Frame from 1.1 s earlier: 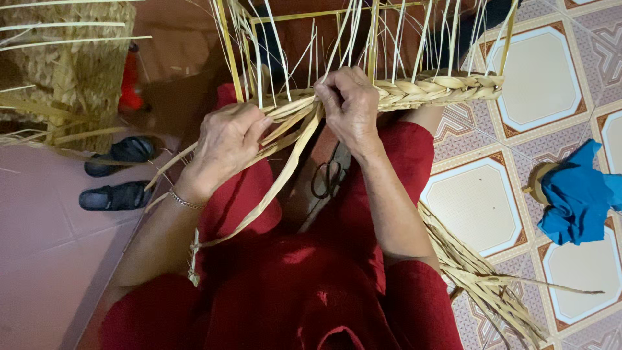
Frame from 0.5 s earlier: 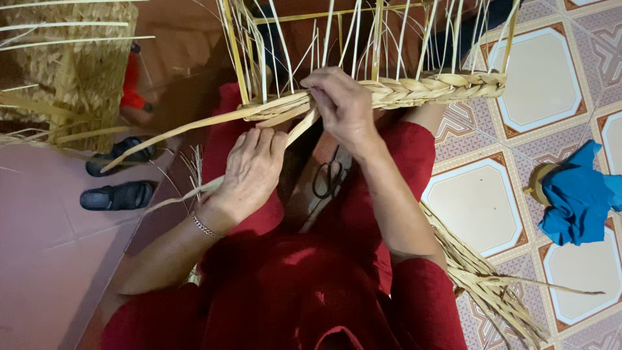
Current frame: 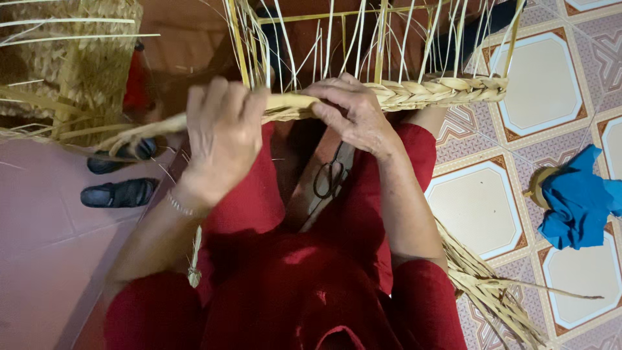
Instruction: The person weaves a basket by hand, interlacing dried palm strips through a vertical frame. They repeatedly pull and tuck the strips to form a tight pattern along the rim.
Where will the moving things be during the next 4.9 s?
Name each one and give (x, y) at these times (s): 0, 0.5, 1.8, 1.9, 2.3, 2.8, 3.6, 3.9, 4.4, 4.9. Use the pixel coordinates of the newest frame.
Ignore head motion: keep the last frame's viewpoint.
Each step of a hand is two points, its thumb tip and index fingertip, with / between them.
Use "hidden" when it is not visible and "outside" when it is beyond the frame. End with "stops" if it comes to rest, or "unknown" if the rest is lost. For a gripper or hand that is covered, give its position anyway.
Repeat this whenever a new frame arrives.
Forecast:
basket frame with braided rim: (379, 79) (382, 77) (385, 77) (386, 77) (388, 77) (390, 76) stops
long dried palm weaving strips: (255, 105) (251, 86) (262, 109) (262, 114) (262, 116) (253, 111) (285, 99) (284, 105) (283, 116) (268, 128)
left hand: (265, 106)/(264, 94) (293, 94)/(295, 83) (249, 103)/(243, 101) (250, 116)/(245, 111) (248, 111)/(240, 103) (254, 117)/(251, 112) (289, 93)/(290, 89) (282, 98)/(288, 99) (277, 109)/(266, 80) (285, 104)/(268, 107)
right hand: (312, 106)/(308, 93) (319, 90)/(320, 85) (308, 87)/(313, 89) (310, 87)/(316, 89) (309, 84)/(322, 72) (314, 116)/(301, 93) (316, 102)/(315, 89) (311, 95)/(313, 88) (305, 102)/(300, 93) (300, 98)/(303, 95)

